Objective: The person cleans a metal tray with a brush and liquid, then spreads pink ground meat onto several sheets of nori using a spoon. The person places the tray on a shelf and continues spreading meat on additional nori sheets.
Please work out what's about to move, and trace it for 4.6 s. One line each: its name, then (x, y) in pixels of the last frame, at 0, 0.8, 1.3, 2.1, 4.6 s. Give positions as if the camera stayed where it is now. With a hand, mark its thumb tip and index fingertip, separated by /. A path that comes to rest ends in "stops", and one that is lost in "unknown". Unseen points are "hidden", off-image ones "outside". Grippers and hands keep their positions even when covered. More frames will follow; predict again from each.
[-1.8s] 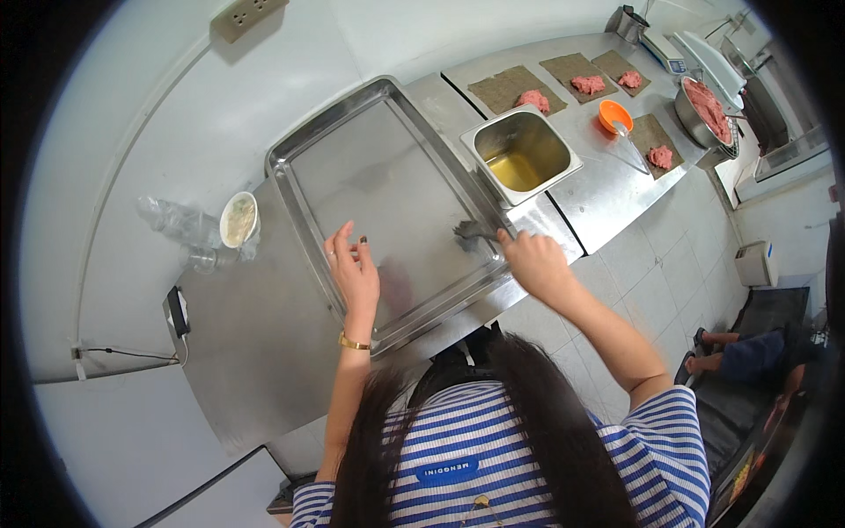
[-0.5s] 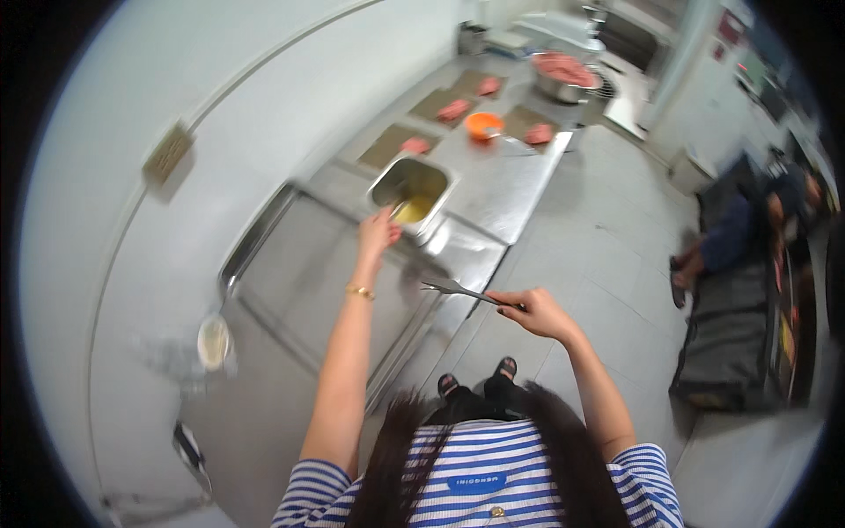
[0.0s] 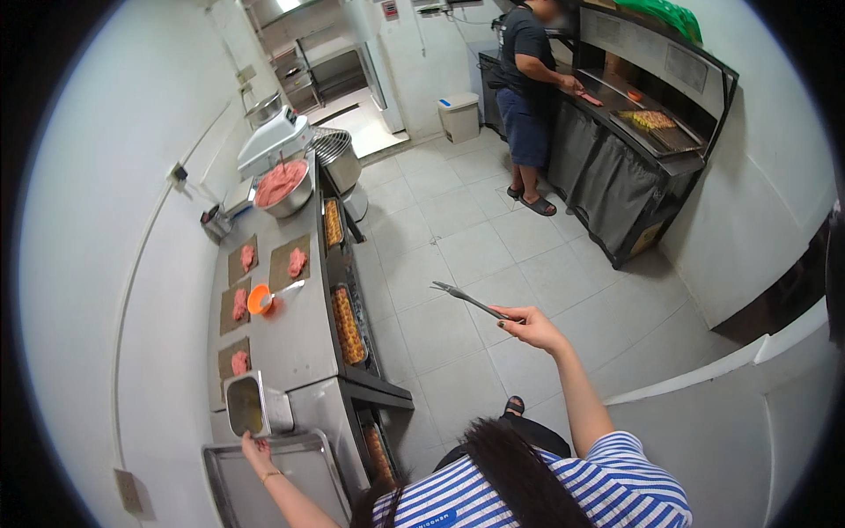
dark gray basting brush: (475, 302) (598, 223) (586, 166) (732, 166) hidden
square steel oil container: (256, 405) (302, 286) (570, 172) (718, 137) hidden
left hand: (244, 430)/(249, 432) (265, 318)/(272, 318) (538, 174)/(540, 172) (703, 118)/(702, 119) (419, 325)/(418, 327)
right hand: (500, 326)/(489, 310) (626, 254)/(613, 229) (607, 176)/(598, 171) (743, 162)/(744, 163) (491, 33)/(483, 26)

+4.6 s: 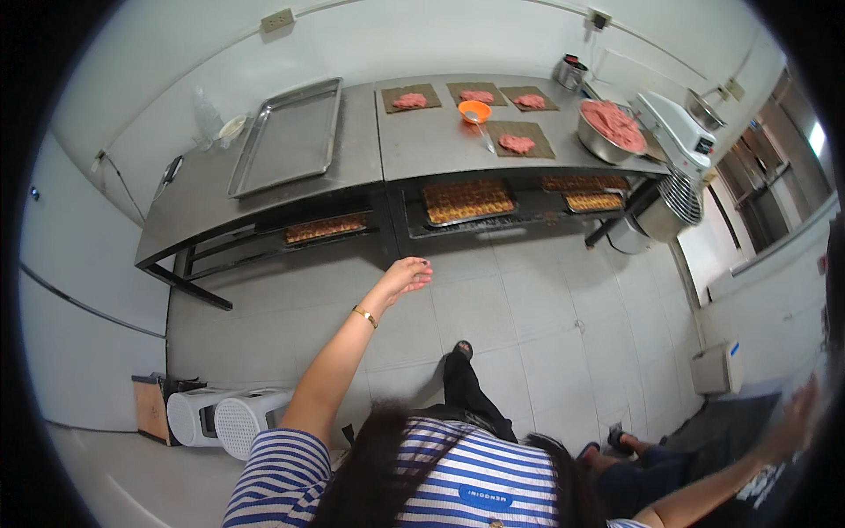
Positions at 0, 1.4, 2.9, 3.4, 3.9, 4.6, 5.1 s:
nori sheet with pink ground meat: (411, 98) (411, 92) (420, 129) (422, 129) (424, 134) (414, 126) (418, 129)
metal spoon: (481, 129) (468, 104) (454, 102) (485, 106) (462, 100) (415, 99) (409, 116)
small orange bowl: (474, 112) (474, 112) (474, 112) (479, 122) (452, 121) (440, 106) (440, 106)
left hand: (424, 265)/(428, 266) (407, 123)/(406, 124) (403, 156)/(404, 163) (397, 157)/(394, 166) (396, 162)/(397, 168) (401, 170)/(404, 171) (400, 163)/(399, 166)
right hand: (803, 394)/(812, 380) (484, 159)/(493, 142) (474, 145)/(469, 145) (493, 132)/(494, 136) (465, 129)/(467, 128) (457, 148)/(445, 141) (444, 164)/(436, 161)

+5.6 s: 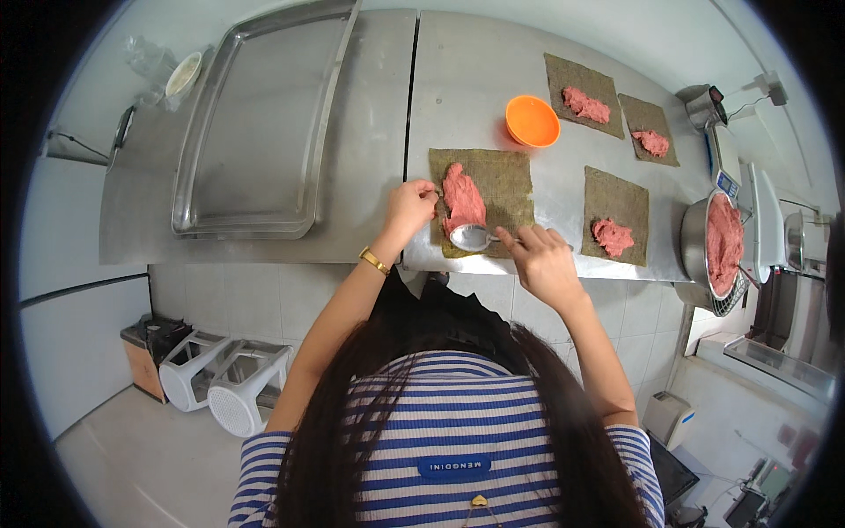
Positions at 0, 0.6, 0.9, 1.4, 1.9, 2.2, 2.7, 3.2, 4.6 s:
metal spoon: (483, 238) (474, 211) (476, 231) (473, 181) (477, 171) (471, 168) (479, 193) (477, 159) (462, 152)
left hand: (433, 194)/(430, 187) (433, 200)/(435, 189) (433, 202)/(435, 191) (431, 192)/(430, 175) (429, 191)/(427, 172) (430, 185)/(427, 168) (433, 198)/(430, 180) (431, 198)/(429, 179) (428, 174)/(424, 166)
right hand: (521, 254)/(504, 231) (504, 232)/(491, 211) (510, 247)/(498, 231) (506, 193)/(491, 173) (515, 186)/(497, 167) (504, 177)/(487, 159) (513, 209)/(496, 186) (508, 174)/(499, 156) (486, 160)/(490, 160)

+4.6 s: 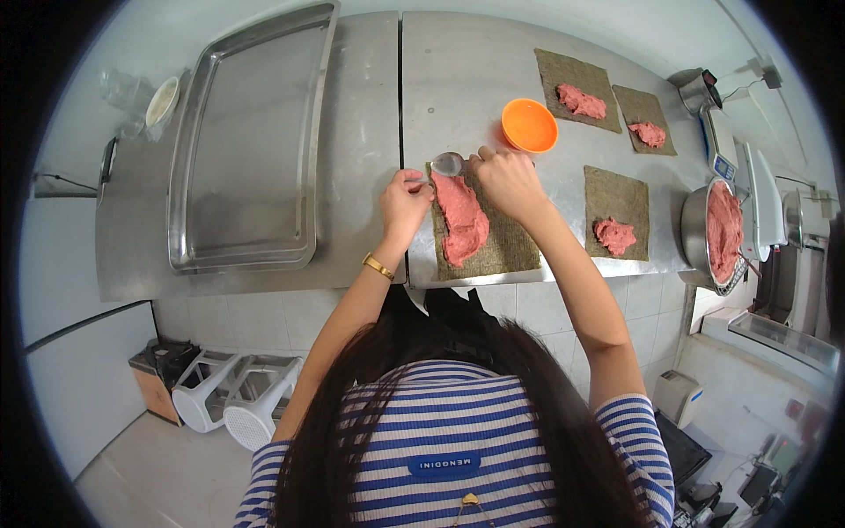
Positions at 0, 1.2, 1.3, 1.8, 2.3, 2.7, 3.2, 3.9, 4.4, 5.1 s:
metal spoon: (459, 164) (466, 233) (462, 236) (474, 226) (475, 242) (477, 258) (487, 264) (490, 240) (483, 256) (497, 272)
left hand: (426, 186)/(420, 177) (434, 228)/(437, 224) (434, 229)/(438, 223) (435, 230)/(437, 224) (436, 238)/(439, 233) (436, 240)/(437, 232) (432, 240)/(434, 230) (432, 248)/(435, 238) (432, 247)/(435, 237) (432, 254)/(434, 242)
right hand: (485, 171)/(488, 170) (493, 274)/(484, 245) (493, 274)/(481, 247) (509, 239)/(495, 218) (508, 255)/(491, 239) (505, 270)/(501, 261) (515, 277)/(506, 261) (530, 257)/(511, 242) (522, 271)/(503, 258) (534, 287)/(516, 264)

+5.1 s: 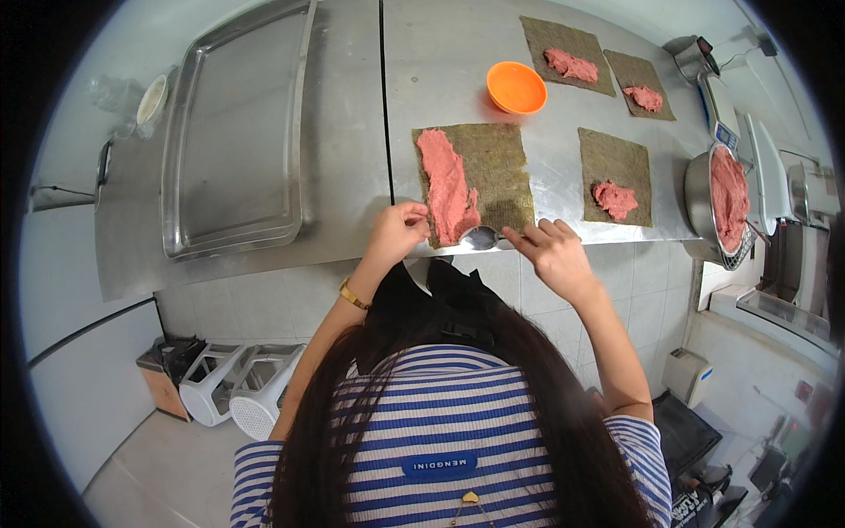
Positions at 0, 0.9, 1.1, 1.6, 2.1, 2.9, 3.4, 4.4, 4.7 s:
metal spoon: (491, 238) (472, 222) (464, 205) (453, 163) (458, 156) (462, 144) (477, 170) (458, 136) (449, 128)
left hand: (424, 225)/(426, 213) (422, 219)/(424, 193) (419, 210)/(421, 184) (415, 193)/(411, 169) (417, 175)/(407, 152) (412, 161)/(403, 146) (414, 160)/(410, 150) (414, 154)/(407, 140) (412, 154)/(406, 140)
right hand: (531, 252)/(511, 229) (510, 235)/(495, 216) (500, 222)/(482, 201) (486, 179)/(474, 157) (498, 173)/(481, 150) (498, 157)/(483, 140) (514, 188)/(503, 167) (491, 146)/(484, 134) (475, 133)/(476, 132)

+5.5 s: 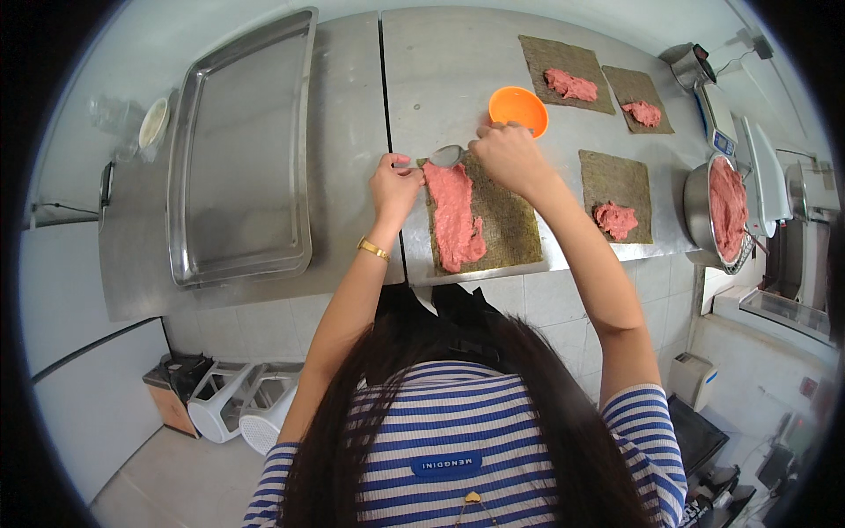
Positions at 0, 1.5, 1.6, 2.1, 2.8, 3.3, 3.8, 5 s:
metal spoon: (458, 153) (489, 260) (481, 265) (480, 239) (497, 263) (484, 260) (494, 270) (480, 197)
left hand: (417, 170)/(406, 162) (427, 239)/(427, 229) (427, 243)/(428, 235) (428, 255)/(429, 248) (429, 262)/(427, 253) stops
right hand: (490, 152)/(493, 154) (520, 275)/(513, 257) (511, 276)/(503, 258) (512, 258)/(506, 241) (527, 276)/(521, 266) (515, 275)/(512, 270) (526, 279)/(514, 263) (511, 218)/(503, 200)

